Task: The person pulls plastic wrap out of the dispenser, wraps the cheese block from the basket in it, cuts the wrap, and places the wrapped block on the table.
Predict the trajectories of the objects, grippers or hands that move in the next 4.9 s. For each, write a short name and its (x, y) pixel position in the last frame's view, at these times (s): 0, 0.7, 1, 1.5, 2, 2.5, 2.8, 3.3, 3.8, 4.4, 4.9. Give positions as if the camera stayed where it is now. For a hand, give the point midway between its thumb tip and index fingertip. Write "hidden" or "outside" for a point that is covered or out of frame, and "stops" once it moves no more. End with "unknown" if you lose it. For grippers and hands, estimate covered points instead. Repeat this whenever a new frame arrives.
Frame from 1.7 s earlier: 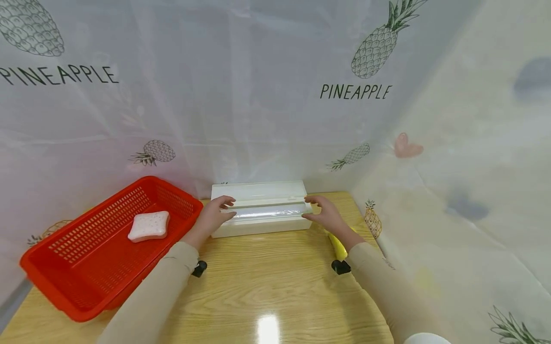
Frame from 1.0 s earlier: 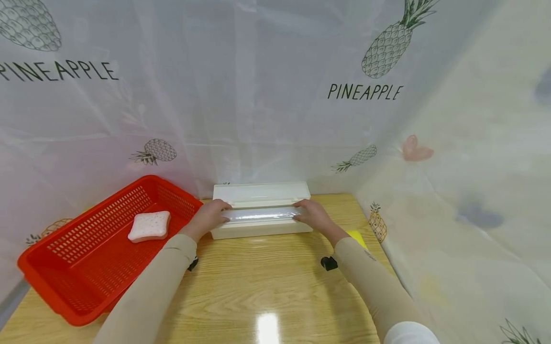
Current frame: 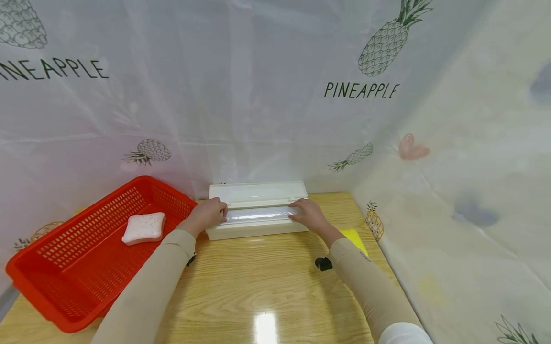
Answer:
clear plastic wrap sheet: (259, 214) (256, 214) (253, 214) (252, 213) (257, 212) (260, 210) (259, 209) (260, 209) (258, 203) (260, 192) (261, 185)
left hand: (223, 222) (223, 216) (222, 214) (221, 213) (216, 212) (216, 210) (214, 207) (211, 200) (210, 189) (206, 163) (202, 143)
right hand: (289, 214) (256, 214) (251, 217) (273, 217) (296, 217) (307, 211) (306, 204) (310, 194) (314, 181) (321, 158) (327, 140)

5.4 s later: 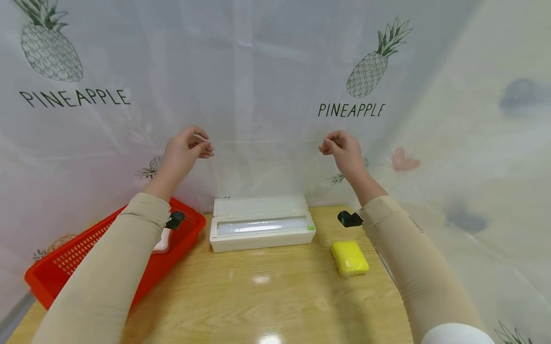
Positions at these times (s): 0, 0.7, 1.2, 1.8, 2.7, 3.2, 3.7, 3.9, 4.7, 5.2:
pale pink cheese block: (162, 241) (162, 241) (162, 241) (162, 241) (162, 241) (162, 241) (162, 241) (162, 241) (151, 237) (151, 237)
clear plastic wrap sheet: (263, 186) (267, 189) (269, 206) (270, 252) (269, 279) (268, 282) (267, 286) stops
left hand: (207, 140) (205, 153) (202, 203) (197, 290) outside outside outside (213, 317) (162, 238) (155, 249)
right hand: (327, 139) (338, 152) (352, 195) (354, 267) (332, 316) (327, 320) (325, 320) (320, 306) (263, 295) (253, 297)

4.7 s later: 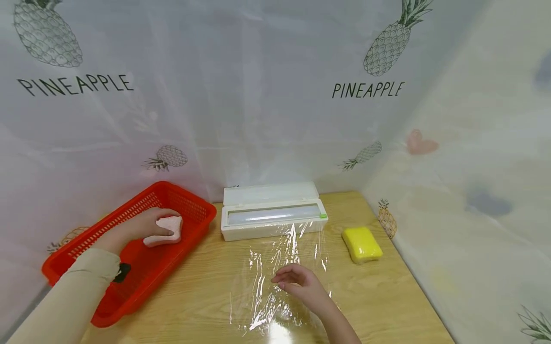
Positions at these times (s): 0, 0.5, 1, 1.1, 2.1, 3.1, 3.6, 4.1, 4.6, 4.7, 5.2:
pale pink cheese block: (164, 230) (164, 230) (166, 227) (165, 226) (202, 224) (274, 264) (281, 274) (282, 279) stops
left hand: (174, 229) (167, 240) (169, 230) (168, 231) (201, 235) (266, 271) (265, 282) (267, 289) (267, 291) (267, 292) (251, 294)
right hand: (279, 285) (269, 286) (258, 268) (257, 266) (264, 277) (289, 271) (297, 279) (299, 285) (298, 287) (298, 288) (317, 283)

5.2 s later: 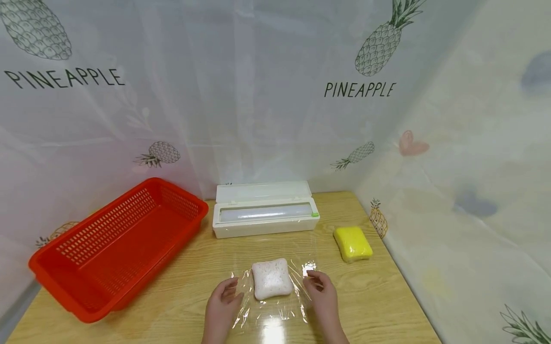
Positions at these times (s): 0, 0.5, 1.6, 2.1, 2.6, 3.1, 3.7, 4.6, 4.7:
left hand: (241, 292) (222, 283) (229, 289) (231, 300) (230, 303) (226, 330) (223, 342) (225, 303) (225, 302)
right hand: (307, 281) (319, 276) (318, 291) (322, 312) (324, 312) (329, 325) (333, 330) (328, 292) (328, 290)

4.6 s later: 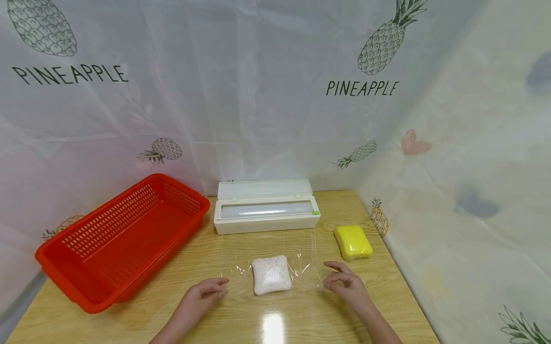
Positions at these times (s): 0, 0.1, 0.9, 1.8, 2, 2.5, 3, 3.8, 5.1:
left hand: (225, 298) (225, 297) (227, 285) (228, 288) (227, 288) (225, 288) (232, 285) (256, 288) (265, 282)
right hand: (327, 289) (327, 287) (317, 275) (316, 277) (315, 278) (317, 282) (313, 280) (287, 287) (279, 273)

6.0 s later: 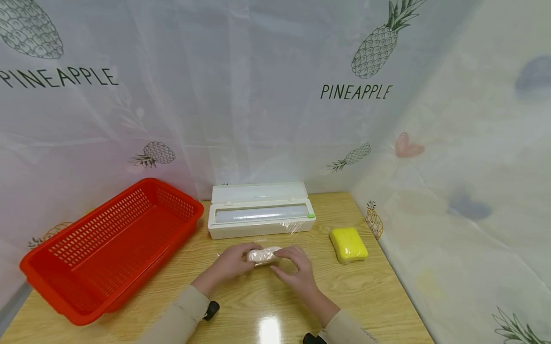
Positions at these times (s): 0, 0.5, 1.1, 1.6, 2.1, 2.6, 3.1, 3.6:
pale pink cheese block: (263, 256) (260, 251) (262, 249) (262, 245) stops
clear plastic wrap sheet: (264, 248) (262, 246) (263, 245) (263, 242) (273, 241) stops
left hand: (258, 261) (258, 255) (255, 244) (255, 239) (264, 232) (268, 234) (265, 240) (263, 241)
right hand: (274, 265) (270, 254) (268, 243) (270, 238) (309, 227) (309, 245) stops

